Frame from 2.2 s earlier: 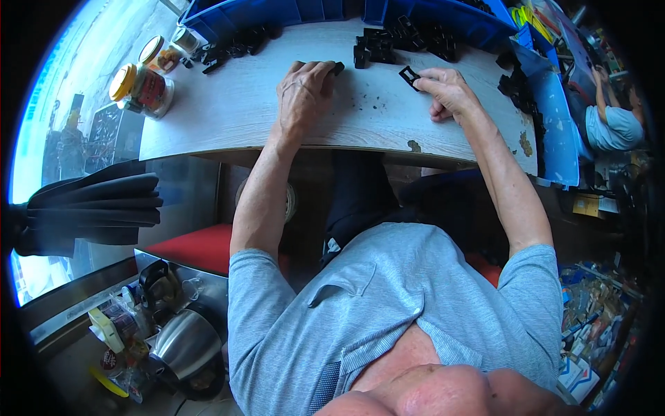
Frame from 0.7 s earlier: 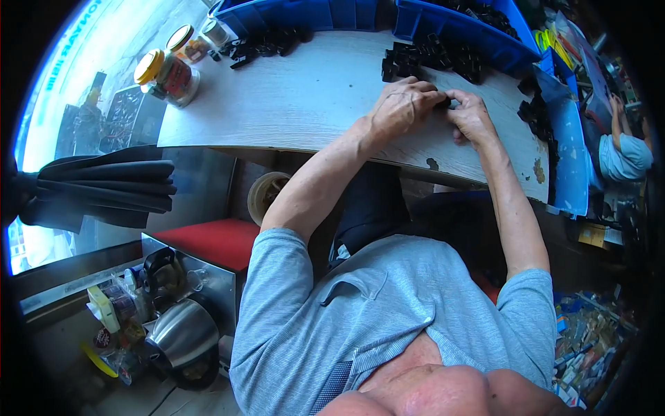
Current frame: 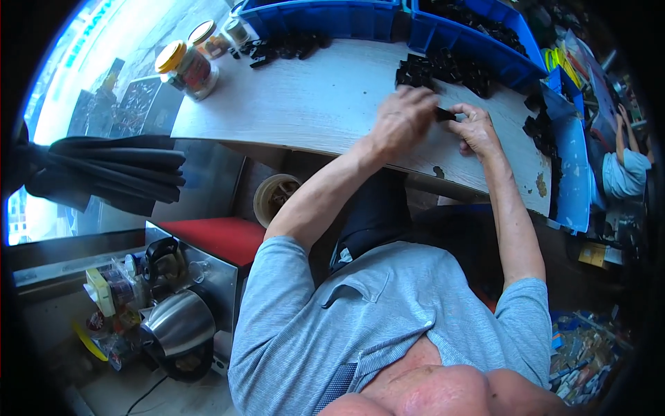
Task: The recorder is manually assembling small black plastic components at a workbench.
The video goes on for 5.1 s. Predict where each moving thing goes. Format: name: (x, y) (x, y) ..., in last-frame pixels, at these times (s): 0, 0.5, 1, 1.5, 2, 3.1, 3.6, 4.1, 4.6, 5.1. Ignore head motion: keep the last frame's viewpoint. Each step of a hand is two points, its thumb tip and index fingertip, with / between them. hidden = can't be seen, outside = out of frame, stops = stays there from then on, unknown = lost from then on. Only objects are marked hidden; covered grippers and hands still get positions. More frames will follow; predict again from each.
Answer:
black rectangular plastic housing: (446, 114) (470, 110) (530, 124) hidden hidden hidden hidden hidden hidden hidden
small black plastic insert: hidden hidden (319, 64) (368, 79) (375, 84) (453, 118) hidden hidden hidden hidden
black rectangular plastic housing: hidden hidden hidden (473, 85) (473, 88) (457, 124) (470, 127) (468, 127) (506, 108) hidden
small black plastic insert: hidden hidden hidden (300, 58) (300, 58) (300, 58) (300, 58) (300, 58) (326, 62) (348, 67)
left hand: (419, 108)/(431, 95) (312, 58)/(309, 47) (317, 65)/(313, 57) (357, 83)/(367, 66) (364, 87)/(375, 77) (445, 117)/(454, 109) (452, 127)/(467, 120) (445, 130)/(464, 117) (309, 65)/(312, 50) (339, 65)/(333, 63)
right hand: (447, 122)/(447, 113) (472, 116)/(475, 111) (530, 115)/(533, 117) (479, 87)/(487, 91) (479, 87)/(483, 88) (462, 123)/(462, 117) (465, 135)/(460, 121) (461, 132)/(460, 123) (505, 114)/(507, 114) (478, 92)/(484, 93)

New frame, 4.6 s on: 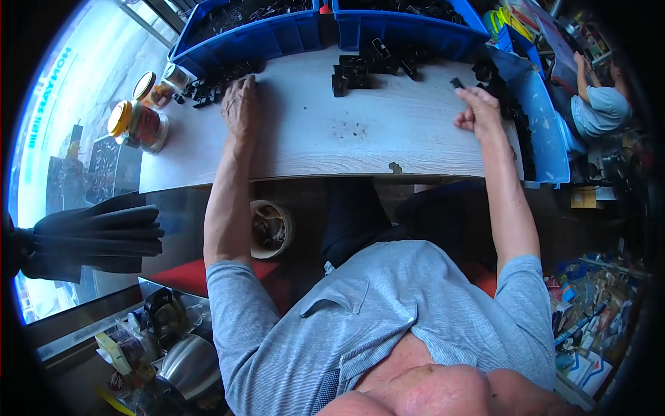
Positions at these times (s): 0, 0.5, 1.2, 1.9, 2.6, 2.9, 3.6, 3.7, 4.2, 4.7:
small black plastic insert: (266, 86) (290, 85) (341, 104) (413, 104) hidden hidden hidden hidden hidden hidden
black rectangular plastic housing: (412, 71) (412, 71) (410, 93) (421, 104) (407, 105) (405, 101) (412, 98) (415, 95) (478, 86) hidden
small black plastic insert: hidden hidden hidden hidden hidden hidden (278, 82) (279, 84) (298, 93) (323, 106)
left hand: (253, 91)/(253, 75) (281, 85)/(275, 84) (333, 113)/(336, 96) (402, 106)/(413, 95) (384, 102)/(386, 84) (260, 65)/(253, 60) (277, 88)/(275, 72) (279, 88)/(278, 72) (297, 109)/(306, 93) (314, 116)/(323, 99)
right hand: (457, 91)/(460, 90) (425, 76)/(432, 75) (421, 94)/(424, 95) (416, 112)/(412, 101) (413, 113)/(413, 104) (407, 110)/(412, 101) (414, 107)/(418, 98) (419, 104)/(423, 98) (477, 88)/(481, 89) (442, 70)/(450, 60)

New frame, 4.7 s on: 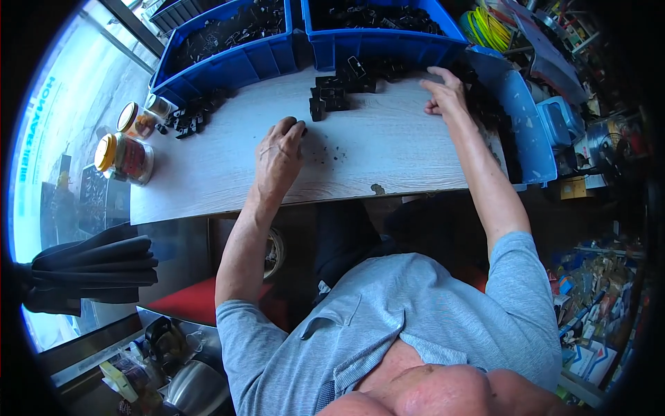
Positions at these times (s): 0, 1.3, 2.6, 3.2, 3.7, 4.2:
small black plastic insert: (302, 130) (384, 124) hidden hidden hidden hidden
black rectangular plastic housing: hidden (394, 127) (410, 129) (402, 127) (404, 124) (407, 122)
pile of small black plastic parts: (194, 114) (194, 114) (194, 114) (200, 113) (221, 110) (218, 117)
left hand: (294, 141)/(302, 123) (372, 130)/(377, 114) (394, 142)/(406, 123) (184, 102)/(165, 101) (215, 114)/(213, 109) (238, 138)/(231, 131)
right hand: (420, 81)/(428, 69) (401, 125)/(403, 127) (406, 136)/(401, 127) (404, 134)/(407, 125) (406, 130)/(410, 123) (407, 129)/(412, 120)

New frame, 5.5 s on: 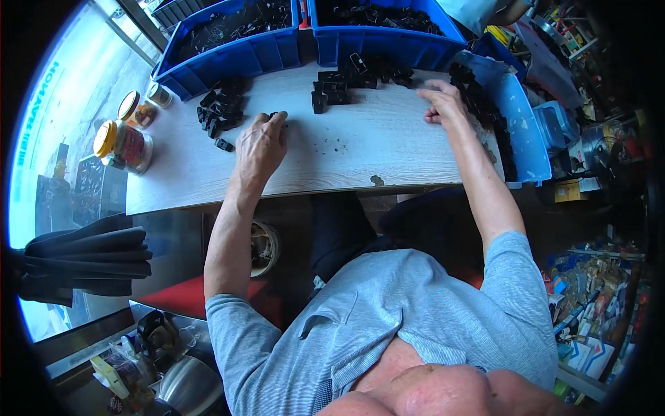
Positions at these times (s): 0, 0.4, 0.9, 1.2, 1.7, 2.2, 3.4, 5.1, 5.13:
small black plastic insert: (276, 116) (286, 126) (305, 118) (331, 121) (348, 117) (376, 118) hidden hidden hidden
black rectangular plastic housing: (403, 79) (403, 82) (400, 102) (390, 103) (383, 99) (387, 115) (379, 116) hidden hidden
small black plastic insert: (224, 145) (224, 145) (224, 145) (224, 145) (224, 145) (224, 145) (224, 145) (312, 126) (314, 125)
left hand: (277, 129)/(282, 115) (281, 130)/(281, 117) (298, 128)/(299, 116) (324, 129)/(325, 115) (341, 126)/(342, 114) (364, 120)/(373, 110) (319, 124)/(324, 105) (306, 142)/(308, 128) (309, 141)/(312, 126)
right hand: (417, 90)/(426, 83) (403, 90)/(410, 90) (403, 108)/(410, 94) (398, 110)/(400, 96) (382, 110)/(389, 96) (381, 126)/(375, 114) (379, 123)/(381, 112) (445, 91)/(452, 91) (438, 89)/(444, 89)

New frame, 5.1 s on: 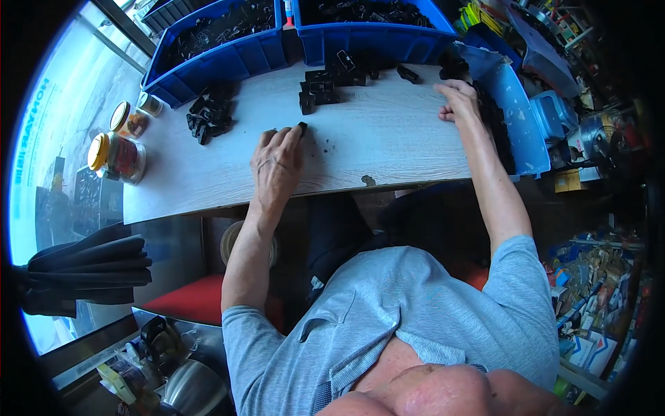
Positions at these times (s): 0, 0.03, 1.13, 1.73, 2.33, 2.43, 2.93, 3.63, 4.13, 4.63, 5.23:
small black plastic insert: (301, 127) (303, 126) (341, 123) (378, 113) hidden hidden hidden hidden hidden hidden hidden
black rectangular plastic housing: (408, 74) (408, 74) (390, 97) (389, 111) (387, 111) (385, 111) (380, 108) (383, 103) (384, 102) (385, 102) (429, 79)
small black plastic insert: hidden hidden hidden hidden hidden hidden hidden hidden (244, 114) (266, 109) (280, 116)
left hand: (296, 143)/(298, 128) (299, 142)/(301, 126) (334, 135)/(334, 117) (367, 119)/(376, 106) (372, 125)/(381, 109) (370, 125)/(379, 109) (230, 128)/(217, 115) (222, 130)/(209, 118) (240, 126)/(236, 116) (260, 120)/(259, 104) (288, 125)/(282, 116)
right hand: (438, 84)/(445, 84) (430, 83)/(438, 82) (391, 106)/(390, 93) (387, 120)/(378, 108) (385, 119)/(378, 110) (381, 118)/(376, 110) (377, 115)/(381, 103) (380, 111)/(385, 101) (380, 109)/(387, 99) (381, 109)/(386, 99) (424, 82)/(429, 81)

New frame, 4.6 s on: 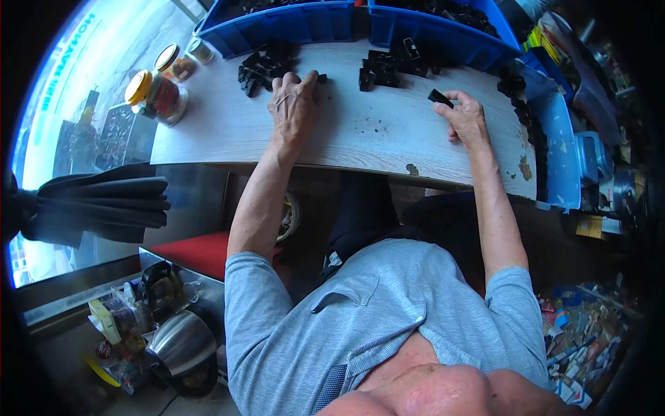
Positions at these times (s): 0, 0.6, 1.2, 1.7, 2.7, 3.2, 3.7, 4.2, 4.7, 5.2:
black rectangular plastic housing: (441, 99) (486, 88) hidden hidden hidden hidden hidden hidden hidden hidden
small black plastic insert: (321, 78) (335, 88) (344, 87) (336, 84) (407, 110) (390, 109) hidden hidden hidden hidden
black rectangular plastic housing: hidden hidden (462, 65) (455, 77) (420, 106) (398, 107) (400, 110) (399, 103) hidden hidden
small black plastic insert: hidden hidden hidden hidden hidden hidden hidden (273, 85) (308, 96) (341, 95)
left hand: (313, 87)/(315, 71) (341, 98)/(337, 87) (338, 94)/(338, 83) (334, 94)/(333, 79) (403, 111)/(416, 98) (383, 111)/(393, 100) (380, 123)/(394, 107) (273, 87)/(269, 80) (303, 115)/(312, 94) (331, 109)/(334, 92)
right hand: (436, 104)/(442, 96) (481, 89)/(485, 89) (452, 67)/(460, 56) (455, 80)/(459, 85) (410, 116)/(409, 98) (405, 114)/(403, 100) (401, 118)/(400, 104) (401, 112)/(409, 104) (490, 88)/(495, 91) (433, 66)/(437, 68)

